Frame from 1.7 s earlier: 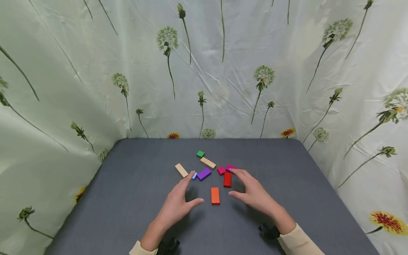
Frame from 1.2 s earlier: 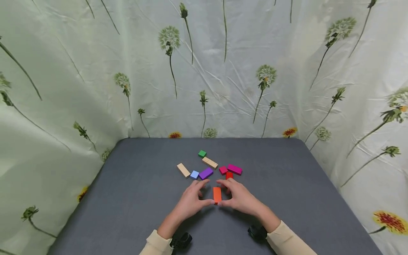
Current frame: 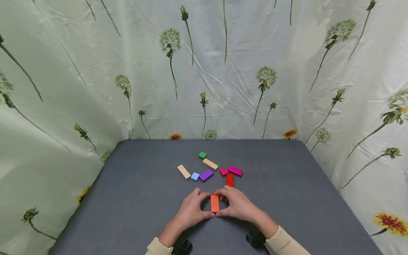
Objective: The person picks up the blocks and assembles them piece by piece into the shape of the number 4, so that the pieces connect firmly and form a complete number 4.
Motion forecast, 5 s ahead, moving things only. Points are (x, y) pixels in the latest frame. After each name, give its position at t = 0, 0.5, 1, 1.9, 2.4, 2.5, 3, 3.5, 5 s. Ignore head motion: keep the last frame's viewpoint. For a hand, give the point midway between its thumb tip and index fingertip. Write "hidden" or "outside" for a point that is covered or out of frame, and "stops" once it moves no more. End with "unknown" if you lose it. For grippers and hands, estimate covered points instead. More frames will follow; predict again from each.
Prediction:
right hand: (213, 207) (213, 207) (215, 203) (226, 178) (227, 181) stops

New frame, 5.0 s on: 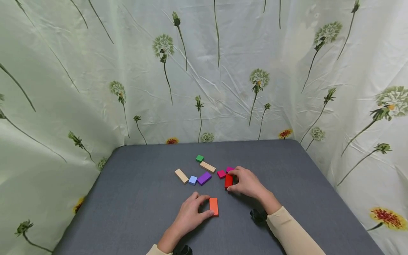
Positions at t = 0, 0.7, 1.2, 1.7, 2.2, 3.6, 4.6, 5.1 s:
red rectangular block: (229, 182) (225, 181) (220, 184) (216, 187) (214, 189) stops
right hand: (226, 183) (222, 183) (217, 185) (212, 190) (210, 192) (209, 192) (212, 183) (216, 174)

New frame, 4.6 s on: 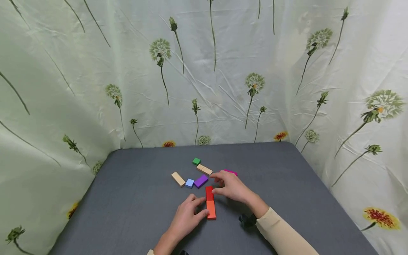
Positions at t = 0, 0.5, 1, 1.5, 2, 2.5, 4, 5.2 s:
small pink square block: (218, 176) (218, 176) (218, 177) (218, 178) (219, 179) (217, 178) (208, 183) (208, 183)
right hand: (209, 186) (213, 176) (215, 178) (215, 179) (216, 180) (215, 179) (206, 184) (207, 184)

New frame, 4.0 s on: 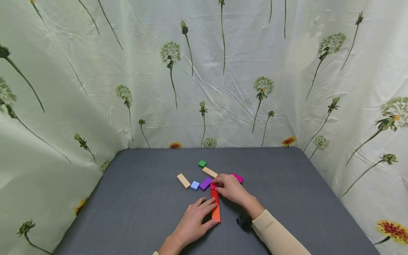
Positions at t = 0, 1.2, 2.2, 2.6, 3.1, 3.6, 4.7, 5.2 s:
right hand: (211, 187) (212, 187) (213, 186) (215, 183) (220, 179) (224, 176) (232, 179) (233, 180)

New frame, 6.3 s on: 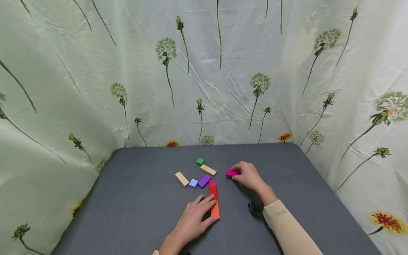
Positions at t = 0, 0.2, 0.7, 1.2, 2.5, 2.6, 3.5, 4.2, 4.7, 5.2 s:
magenta rectangular block: (233, 174) (232, 175) (229, 177) (226, 179) (223, 183) stops
right hand: (230, 175) (229, 176) (226, 178) (224, 181) (220, 185) (220, 185) (220, 185) (220, 181) (217, 173) (213, 169)

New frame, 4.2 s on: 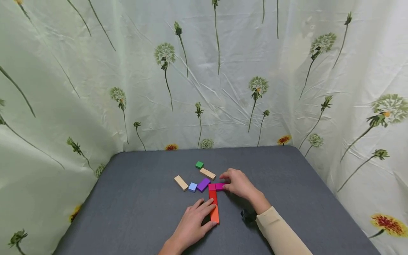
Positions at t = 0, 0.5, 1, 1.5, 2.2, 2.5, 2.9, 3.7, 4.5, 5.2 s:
right hand: (220, 184) (216, 176) (212, 172) (210, 175) (210, 178) (209, 178) (209, 178) (209, 172) (212, 164) (209, 166)

